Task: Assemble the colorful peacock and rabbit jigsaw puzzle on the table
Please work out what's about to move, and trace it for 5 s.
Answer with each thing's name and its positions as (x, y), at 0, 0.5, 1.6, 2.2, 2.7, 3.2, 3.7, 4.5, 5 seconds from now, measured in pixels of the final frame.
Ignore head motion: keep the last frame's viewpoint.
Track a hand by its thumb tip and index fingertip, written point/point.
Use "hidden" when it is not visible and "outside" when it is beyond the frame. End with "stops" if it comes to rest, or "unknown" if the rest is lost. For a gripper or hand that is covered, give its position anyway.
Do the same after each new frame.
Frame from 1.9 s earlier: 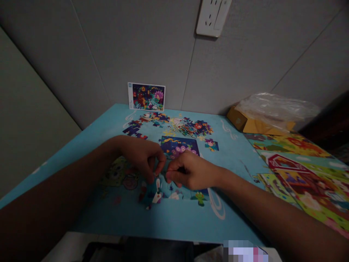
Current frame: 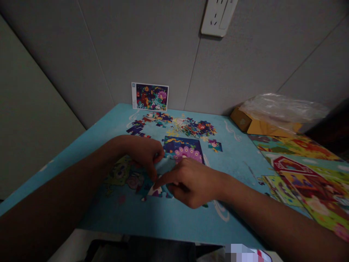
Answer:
dark floral puzzle piece: hidden hidden hidden (141, 121) (175, 138) (206, 119) (205, 126) hidden hidden
dark purple corner puzzle piece: (134, 130) (134, 130) (134, 130) (134, 130) (134, 130) (134, 130) hidden hidden (177, 143)
left hand: (154, 182)/(152, 165) (164, 174)/(155, 158) (142, 121)/(139, 122) (147, 127)/(140, 121) (183, 148)/(187, 128) (163, 128)/(160, 118) (145, 131)/(137, 130) unknown
right hand: (176, 189)/(154, 195) (181, 174)/(164, 180) (184, 174)/(169, 177) (182, 173)/(169, 176) (179, 140)/(184, 149) (207, 122)/(207, 130) (208, 126)/(212, 136) (188, 130)/(192, 139) (181, 142)/(184, 149)

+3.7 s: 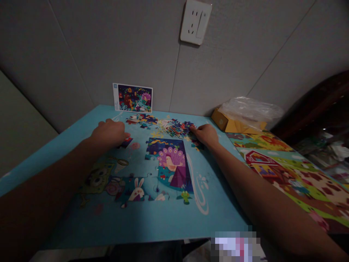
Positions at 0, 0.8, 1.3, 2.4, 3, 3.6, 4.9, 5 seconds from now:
dark purple corner puzzle piece: hidden hidden (157, 145) (187, 123) (188, 126) hidden hidden hidden
purple and red puzzle piece: (125, 143) (125, 143) (125, 143) (125, 143) (131, 138) (166, 133) (184, 129) (184, 129)
right hand: (191, 127)/(195, 136) (172, 131)/(176, 140) (164, 143)/(168, 150) (192, 125)/(190, 130) (186, 129)/(190, 135) (170, 133)/(175, 143) (177, 129)/(182, 138) (176, 129)/(181, 139)

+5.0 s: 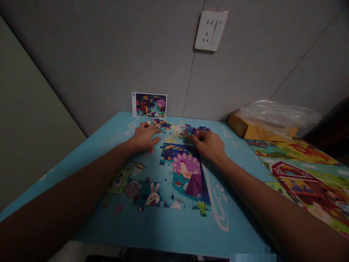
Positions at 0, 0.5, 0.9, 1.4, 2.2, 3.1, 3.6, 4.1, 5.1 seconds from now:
puzzle piece with white rabbit body: hidden hidden hidden hidden (152, 130) (158, 137) (175, 144) (177, 143) (177, 217)
left hand: (160, 138)/(161, 132) (160, 138)/(161, 133) (160, 138)/(161, 134) (158, 133)/(159, 126) (156, 134)/(155, 126) (162, 142)/(158, 134) (175, 141)/(174, 142) (173, 137)/(172, 143) (174, 178)/(176, 183)
right hand: (190, 135)/(195, 145) (189, 136)/(193, 146) (188, 137)/(192, 146) (188, 139)/(190, 147) (187, 140)/(190, 149) (186, 141)/(189, 149) (178, 143)/(185, 152) (179, 142)/(188, 153) (183, 213)/(200, 217)

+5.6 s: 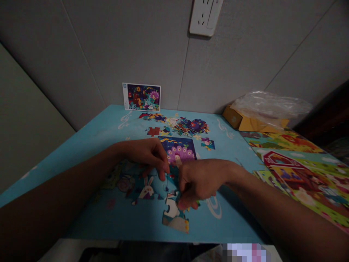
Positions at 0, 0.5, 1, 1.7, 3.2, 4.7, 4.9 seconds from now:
left hand: (168, 171)/(170, 177) (168, 171)/(170, 177) (167, 171)/(169, 177) (167, 171)/(169, 177) (160, 134)/(162, 124) (164, 138)/(171, 118) (163, 141)/(173, 123)
right hand: (178, 216)/(195, 211) (177, 222)/(197, 209) (175, 212)/(196, 203) (168, 203)/(182, 207) (191, 125)/(196, 120) (183, 126)/(179, 125) (178, 130)/(172, 127)

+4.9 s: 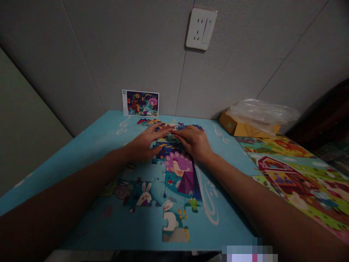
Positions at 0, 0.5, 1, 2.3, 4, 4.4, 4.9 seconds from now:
dark purple corner puzzle piece: hidden hidden hidden hidden (194, 131) (174, 134) (159, 126)
left hand: (161, 147)/(171, 129) (160, 143)/(156, 132) (161, 141)/(159, 135) (151, 130)/(152, 122) (146, 130)/(147, 127) (163, 138)/(165, 121) (155, 131)/(159, 122)
right hand: (176, 136)/(170, 134) (192, 134)/(188, 130) (176, 140)/(178, 136) (194, 133)/(191, 132) (188, 134)/(191, 128) (179, 134)/(182, 128) (201, 126)/(199, 126)

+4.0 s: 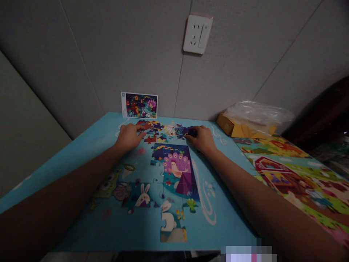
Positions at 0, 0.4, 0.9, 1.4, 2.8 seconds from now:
dark purple corner puzzle piece: (192, 132) (173, 136) (158, 127) (151, 131) hidden
left hand: (145, 132)/(146, 129) (161, 140)/(163, 123) (154, 132)/(157, 124) (145, 133)/(146, 130) (145, 132)/(146, 128)
right hand: (187, 135)/(189, 129) (177, 135)/(180, 129) (199, 128)/(197, 127) unknown

